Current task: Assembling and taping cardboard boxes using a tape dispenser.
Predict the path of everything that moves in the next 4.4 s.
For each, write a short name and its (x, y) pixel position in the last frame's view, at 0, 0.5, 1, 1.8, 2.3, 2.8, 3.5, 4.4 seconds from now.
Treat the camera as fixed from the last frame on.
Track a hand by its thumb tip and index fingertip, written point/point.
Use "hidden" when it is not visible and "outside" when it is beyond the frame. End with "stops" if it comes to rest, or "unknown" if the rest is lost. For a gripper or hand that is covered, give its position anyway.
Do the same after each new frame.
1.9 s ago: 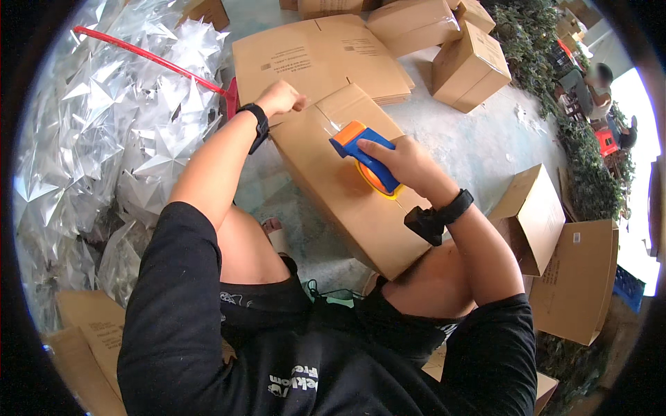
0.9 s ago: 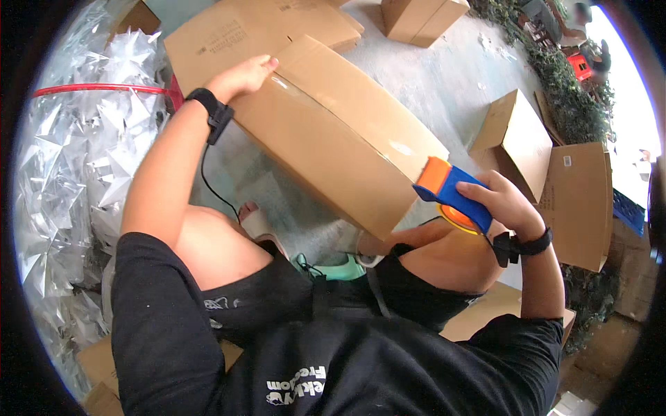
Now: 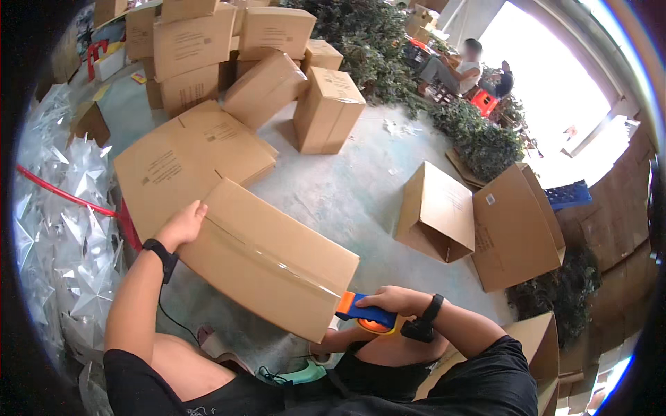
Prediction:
blue and orange tape dispenser: (365, 311) (361, 267) (316, 197) (381, 306) (326, 298) (249, 310) (309, 180) (351, 200)
taped cardboard box: (271, 258) (259, 234) (287, 222) (287, 222) (300, 223) (290, 221) (297, 207) (280, 234)
left hand: (203, 206)/(198, 200) (190, 204)/(186, 210) (254, 266)/(250, 283) (193, 204)/(196, 208) (228, 202)/(230, 207) (230, 236)/(199, 214) (223, 217)/(207, 192) (196, 205)/(200, 208)
right hand: (357, 302)/(371, 311) (338, 260)/(351, 262) (324, 200)/(327, 211) (387, 302)/(392, 312) (307, 287)/(323, 286) (248, 306)/(264, 300) (320, 182)/(318, 185) (352, 196)/(365, 201)

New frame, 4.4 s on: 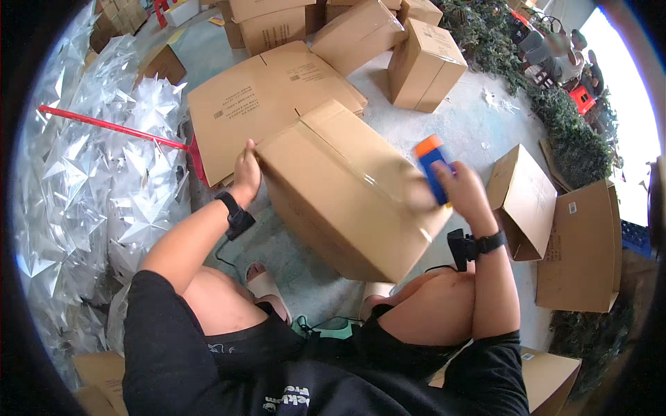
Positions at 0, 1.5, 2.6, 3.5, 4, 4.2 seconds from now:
blue and orange tape dispenser: (433, 170) (356, 230) (403, 246) (361, 236) (356, 286) (346, 294)
taped cardboard box: (349, 192) (298, 259) (344, 187) (336, 183) stops
left hand: (263, 148)/(268, 151) (284, 147)/(269, 139) (273, 154)/(282, 149) (320, 201)/(329, 215) (314, 204)/(314, 223) (293, 193)/(299, 204)
right hand: (435, 166)/(448, 174) (352, 245)/(371, 239) (394, 243)/(408, 241) (369, 262)/(372, 242) (360, 315)/(355, 292) (352, 317)/(350, 295)

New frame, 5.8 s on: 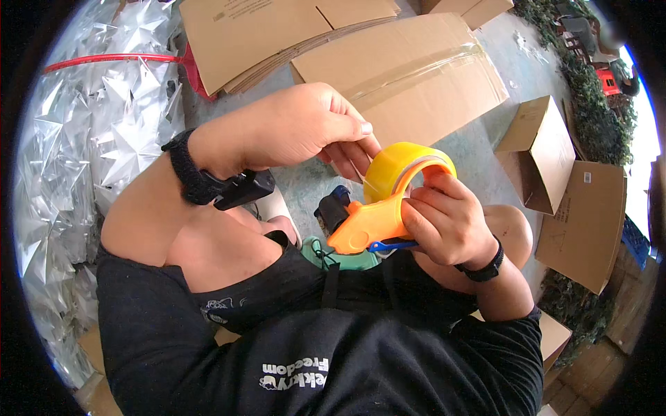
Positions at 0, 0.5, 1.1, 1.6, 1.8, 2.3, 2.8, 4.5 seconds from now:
blue and orange tape dispenser: (383, 200) (384, 201) (383, 200) (391, 172) (398, 161) (367, 211) (369, 215) (486, 252)
left hand: (370, 129)/(380, 157) (374, 133)/(379, 153) (390, 148)/(380, 148) (379, 104)/(373, 109) (344, 40)/(344, 48) (375, 94)/(369, 134) (384, 167)/(378, 165) (361, 192)/(340, 213)
right hand: (408, 220)/(402, 198) (408, 224)/(403, 201) (407, 224)/(402, 197) (393, 218)/(418, 200) (399, 216)/(430, 197) (377, 251)/(392, 224) (381, 252)/(391, 227) (509, 279)/(490, 255)

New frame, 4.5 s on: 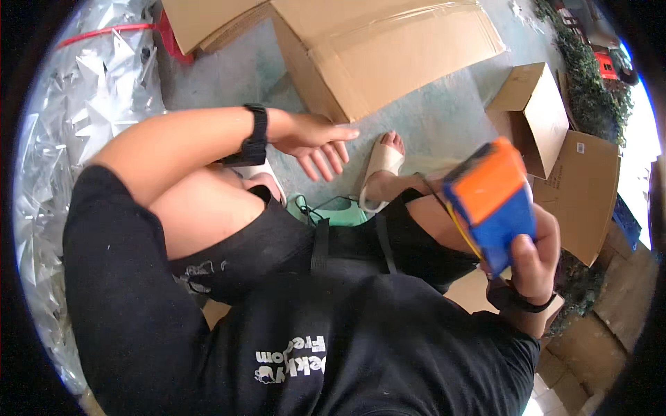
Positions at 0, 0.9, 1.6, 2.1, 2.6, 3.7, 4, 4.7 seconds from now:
blue and orange tape dispenser: (491, 206) (564, 336) (398, 169) (396, 175) (388, 178) (371, 157) (368, 133) (354, 154)
taped cardboard box: (385, 50) (385, 50) (385, 50) (385, 50) (385, 50) (385, 50) (385, 50) (430, 41)
left hand: (350, 142)/(328, 166) (442, 57)/(448, 87) outside outside outside outside outside outside/(285, 1)
right hand: (519, 236)/(493, 211) (543, 307)/(519, 238) (409, 181)/(396, 179) (404, 182)/(393, 188) (396, 179)/(390, 201) (383, 130)/(375, 158) (362, 109)/(376, 124) (342, 139)/(358, 131)

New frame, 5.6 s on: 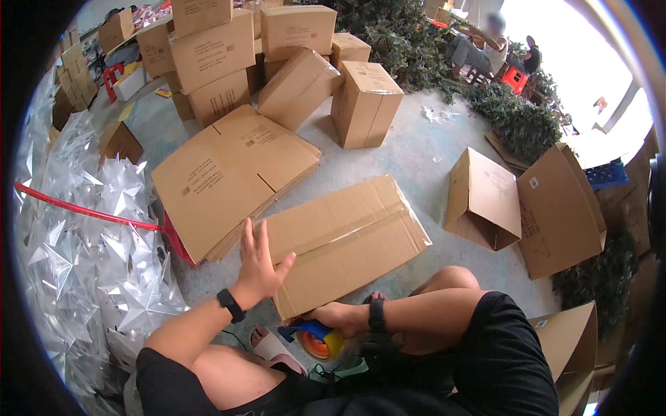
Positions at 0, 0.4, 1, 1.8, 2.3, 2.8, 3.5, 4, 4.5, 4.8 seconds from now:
blue and orange tape dispenser: (313, 337) (320, 337) (353, 252) hidden hidden hidden (397, 183) (393, 182) (399, 176) (400, 172)
taped cardboard box: (343, 244) (333, 245) (333, 245) (335, 221) hidden hidden hidden hidden hidden hidden
folding cardboard box: (229, 175) (229, 175) (229, 175) (229, 175) (229, 175) (229, 175) (224, 170) (226, 157) (228, 145) (253, 147)
left hand: (289, 256)/(258, 222) (307, 307)/(287, 268) (289, 322)/(298, 294) (255, 215)/(267, 219) (253, 290)/(263, 291) (185, 171)/(185, 168) (193, 231)/(196, 239) (199, 205)/(204, 197) (203, 221)/(204, 206) (214, 261)/(212, 245)
right hand: (293, 317)/(292, 331) (298, 313)/(297, 326) (362, 245)/(360, 242) (410, 236)/(407, 233) (483, 318)/(480, 311) (524, 187)/(526, 171) (400, 170)/(395, 188) (397, 170)/(396, 191) (401, 165)/(398, 185) (400, 162)/(396, 179)

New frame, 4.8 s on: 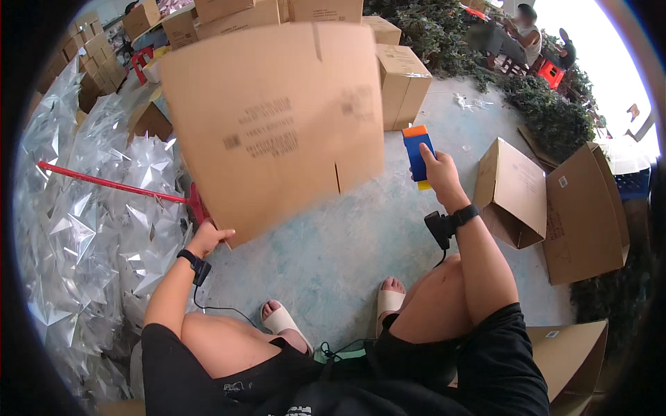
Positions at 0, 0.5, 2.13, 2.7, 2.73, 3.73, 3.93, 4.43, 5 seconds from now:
blue and orange tape dispenser: (419, 155) (424, 157) (406, 153) (395, 144) (391, 146) (345, 196) (342, 212) (346, 243) (375, 226)
folding cardboard box: (276, 125) (297, 157) (291, 206) (326, 236) (326, 236) (310, 221) (313, 214) (299, 215) (309, 235)
left hand: (231, 233)/(231, 218) (236, 243)/(235, 230) (235, 199)/(230, 191) (276, 230)/(268, 223) (278, 232)/(270, 224) (268, 168)/(267, 170) (237, 166)/(231, 167) (203, 174)/(195, 176) (211, 223)/(193, 232)
right hand: (420, 145)/(416, 162) (427, 145)/(422, 162) (408, 157)/(399, 154) (381, 170)/(411, 158) (378, 172)/(409, 160) (360, 225)/(362, 207) (355, 238)/(362, 222) (362, 291)/(366, 244) (382, 247)/(400, 224)

